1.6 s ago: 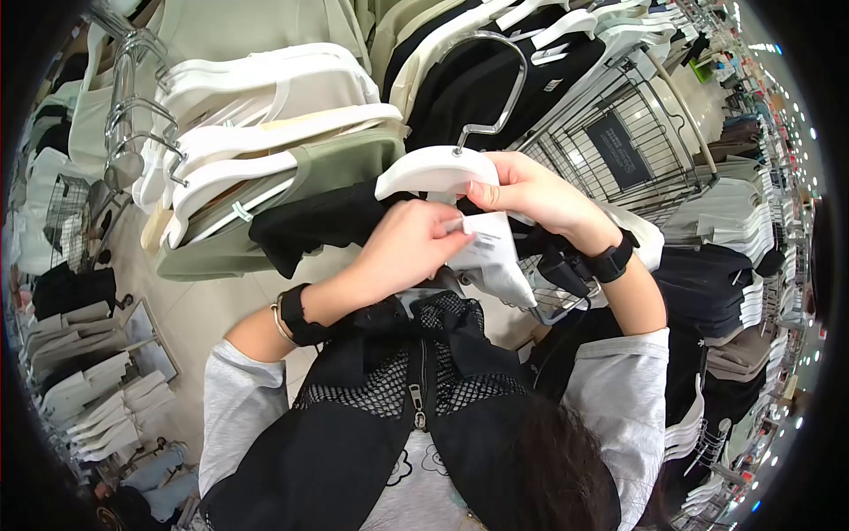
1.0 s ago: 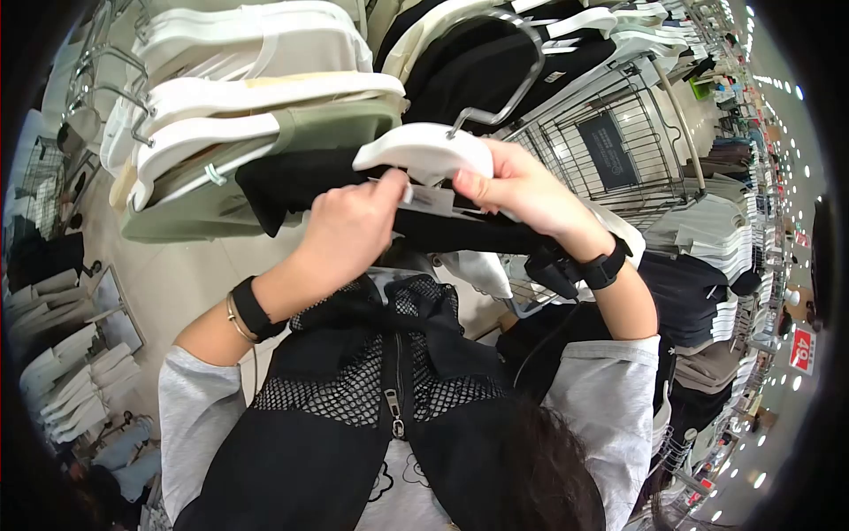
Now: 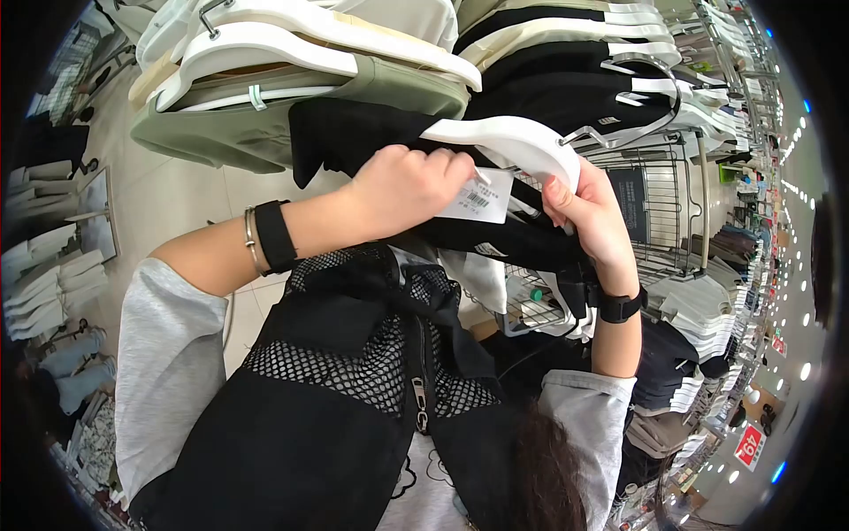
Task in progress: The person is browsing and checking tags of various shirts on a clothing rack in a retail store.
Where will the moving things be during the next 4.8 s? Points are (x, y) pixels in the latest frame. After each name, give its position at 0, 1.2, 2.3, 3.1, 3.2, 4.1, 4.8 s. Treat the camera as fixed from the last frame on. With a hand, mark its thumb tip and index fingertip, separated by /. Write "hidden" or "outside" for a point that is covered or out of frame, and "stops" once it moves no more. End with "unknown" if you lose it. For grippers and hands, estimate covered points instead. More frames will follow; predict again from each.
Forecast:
black T-shirt on white hanger: (458, 228) (486, 209) (356, 27) (369, 7) stops
white T-shirt with red print: (478, 281) (478, 281) (478, 281) (478, 281) (478, 281) (466, 245) (568, 347)
olive green T-shirt on white hanger: (279, 117) (279, 117) (271, 147) (287, 129) (286, 127) (292, 125) (292, 125)
beige T-shirt on white hanger: (378, 36) (378, 36) (381, 69) (386, 50) (381, 44) (408, 46) (408, 46)
left hand: (454, 179)/(442, 174) (303, 139)/(241, 97) (200, 90)/(207, 41) (171, 70)/(177, 35) (185, 77)/(184, 34) (466, 197)/(483, 197) (607, 337)/(613, 320)
right hand: (543, 181)/(525, 164) (660, 295)/(660, 275) outside (407, 77)/(406, 32) (403, 64)/(405, 25) (488, 261)/(490, 271) (515, 365)/(519, 349)

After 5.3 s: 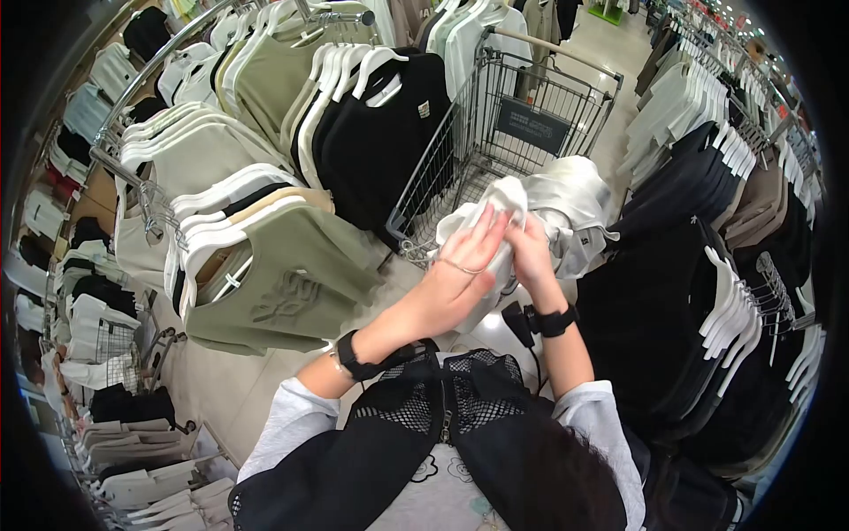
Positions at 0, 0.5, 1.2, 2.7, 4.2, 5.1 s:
white T-shirt with red print: (488, 228) (481, 260) (378, 290) (372, 274) (355, 315) (428, 324)
left hand: (494, 269)/(504, 220) (471, 243)/(478, 229) (291, 212)/(297, 189) (292, 197)/(303, 199) (331, 243)/(338, 240) (419, 250)/(421, 237)
right hand: (502, 223)/(491, 210) (513, 192)/(479, 176) (432, 208)/(439, 195) (421, 105)/(417, 118) (391, 237)/(389, 243) (449, 251)/(441, 263)

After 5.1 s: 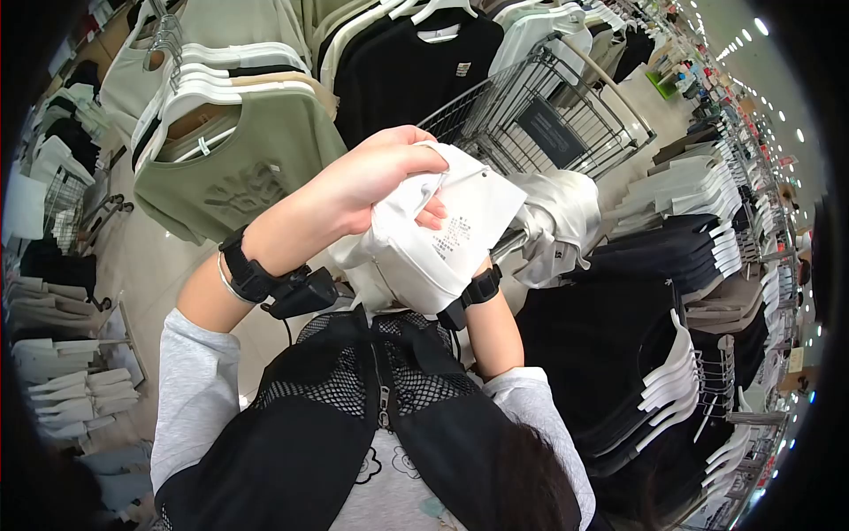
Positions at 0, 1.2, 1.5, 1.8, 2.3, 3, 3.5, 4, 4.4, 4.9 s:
white T-shirt with red print: (418, 246) (374, 244) (371, 247) (354, 224) (294, 205) (248, 193) (184, 191) (190, 208) (224, 213) (272, 211)
white plastic hanger: hidden hidden hidden hidden (194, 98) (194, 98) (183, 107) (248, 41) (416, 102) (356, 144)
left hand: (442, 163)/(444, 156) (396, 159)/(415, 164) (399, 153)/(416, 159) (358, 144)/(365, 141) (280, 170)/(291, 156) (191, 239)/(189, 233) (167, 194)/(158, 198) (157, 190)/(138, 194) (172, 185)/(153, 166) (226, 134)/(202, 103)
right hand: (454, 191)/(441, 198) (450, 149)/(441, 167) (454, 152)/(449, 165) (413, 190)/(412, 181) (309, 187)/(300, 159) (279, 176)/(268, 179) (203, 97)/(208, 98) (272, 41)/(285, 37) (464, 117)/(470, 103) (389, 165)/(385, 150)

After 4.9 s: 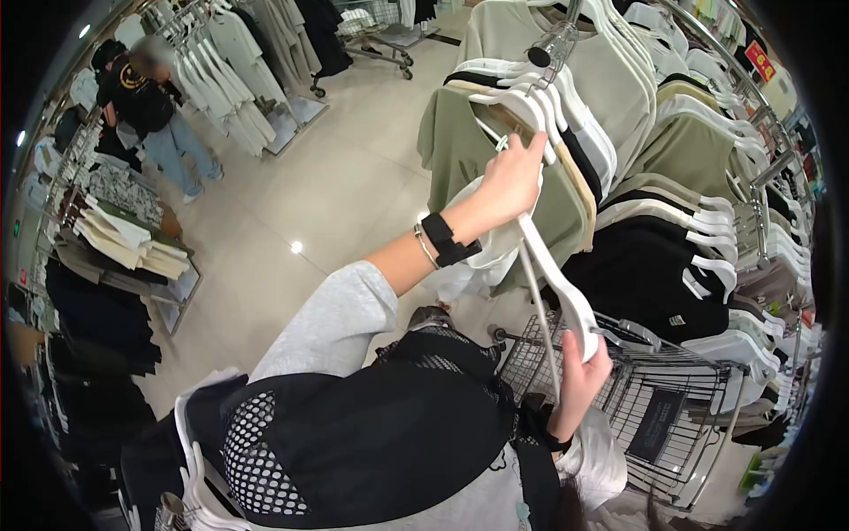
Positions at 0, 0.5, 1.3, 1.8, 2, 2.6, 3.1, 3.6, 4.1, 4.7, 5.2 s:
white T-shirt with red print: (484, 259) (497, 217) (449, 274) (481, 284) (500, 270) (516, 274) (507, 266) (570, 330) (575, 331) (569, 162) (606, 172)
white plastic hanger: (570, 303) (561, 285) (443, 187) (501, 224) (535, 223) (559, 245) (547, 257) (611, 310) (635, 300) (570, 129) (541, 115)
olive green T-shirt on white hanger: (478, 166) (478, 166) (478, 166) (478, 166) (478, 166) (478, 166) (478, 166) (506, 178) (509, 163) (513, 146) (563, 157)
left hand: (525, 178)/(537, 137) (543, 273)/(562, 250) (419, 214)/(417, 191) (469, 225)/(448, 217) (493, 209)/(486, 201) (470, 210)/(464, 192) (491, 240)/(501, 222) (523, 113)/(529, 112) (514, 118)/(533, 124) (512, 129)/(523, 135) (487, 122)/(489, 125)
right hand: (565, 340)/(576, 328) (549, 290)/(545, 292) (573, 372)/(563, 340) (574, 322)/(572, 316) (560, 310)/(561, 308) (579, 297)/(593, 281) (564, 311)/(576, 298) (610, 342)/(621, 335) (632, 331)/(643, 335) (577, 150)/(586, 152) (557, 142)/(558, 122)

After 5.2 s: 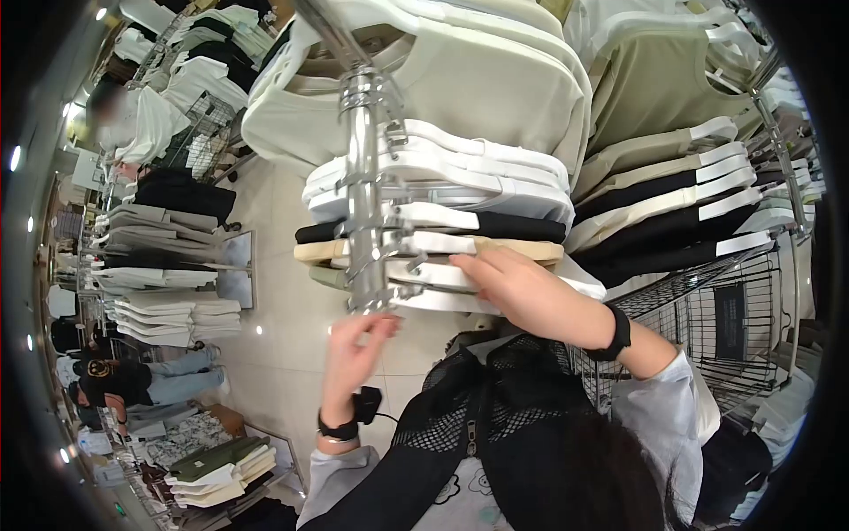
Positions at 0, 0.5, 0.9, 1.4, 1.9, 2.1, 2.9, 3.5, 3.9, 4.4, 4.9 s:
black T-shirt on white hanger: (491, 226) (493, 235) (500, 260) stops
white T-shirt with red print: (570, 276) (536, 286) stops
white plastic hanger: (438, 276) (458, 286) stops
beige T-shirt on white hanger: (501, 247) (508, 253) (511, 266) stops
light grey T-shirt on white hanger: (494, 203) (484, 196) (479, 200) (478, 219) (480, 247) (474, 243) (484, 241) (480, 243) (479, 243) (456, 223) (454, 210)
left hand: (386, 326)/(391, 322) (365, 223)/(393, 222) (386, 238)/(402, 245) (383, 250)/(398, 248) (386, 249)/(399, 240) (379, 250)/(396, 238) (392, 254)/(396, 245) (389, 262)/(393, 250) (383, 264)/(389, 250) (385, 246)/(391, 244) (385, 248)/(398, 252)
right hand: (483, 296)/(466, 268) (534, 213)/(519, 190) (537, 184)/(528, 168) (545, 225)/(532, 209) (552, 256)/(531, 235) (551, 250)/(536, 233) (463, 170)/(473, 168) (466, 173)/(464, 155) (473, 168)/(456, 149) (478, 217)/(494, 202) (480, 187)/(474, 166)

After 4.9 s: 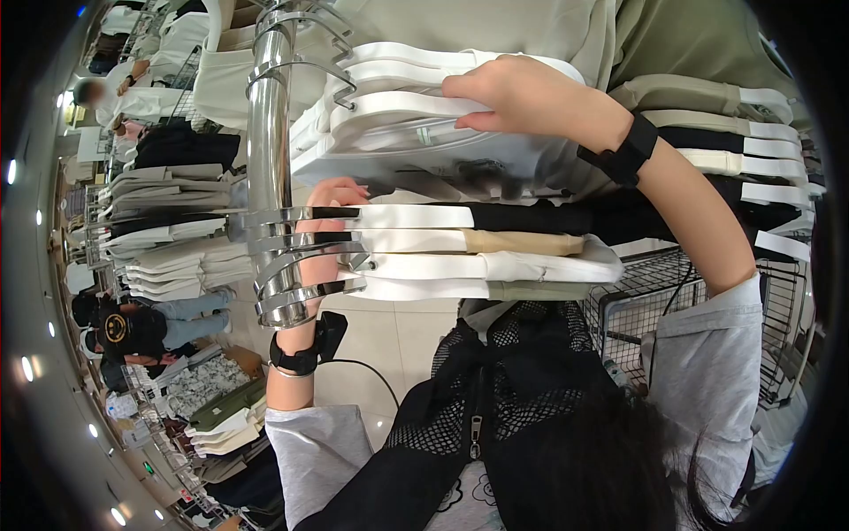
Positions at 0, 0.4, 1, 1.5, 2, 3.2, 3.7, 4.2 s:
black T-shirt on white hanger: (487, 216) (491, 218) (489, 217) (489, 217) (484, 199) (457, 167) (512, 134) (512, 134)
white T-shirt with red print: (527, 267) (527, 267) (527, 267) (527, 267) (527, 267) (527, 267) (612, 277) (606, 287)
white plastic hanger: (418, 267) (418, 267) (418, 267) (418, 267) (418, 267) (418, 267) (430, 242) (424, 244)
olive green T-shirt on white hanger: (487, 289) (487, 289) (487, 289) (487, 289) (487, 289) (487, 289) (445, 283) (498, 344)
beige T-shirt on white hanger: (494, 242) (494, 242) (494, 242) (494, 242) (494, 242) (494, 242) (493, 224) (579, 231)
light grey T-shirt on white hanger: (451, 146) (454, 192) (482, 200) (481, 203) (443, 151) (474, 83) stops
left hand: (339, 206)/(365, 204) (319, 197)/(325, 169) (357, 181)/(363, 153) (346, 207)/(350, 177) (314, 153)/(314, 149) (347, 159)/(334, 150) (340, 247)/(330, 211) (342, 217)/(308, 185)
right hand: (465, 123)/(457, 97) (497, 193)/(474, 181) (477, 109)/(450, 93) (473, 100)/(459, 81) (462, 136)/(466, 118) (476, 129)/(485, 115) (503, 257)/(512, 202) (462, 266)/(501, 222)

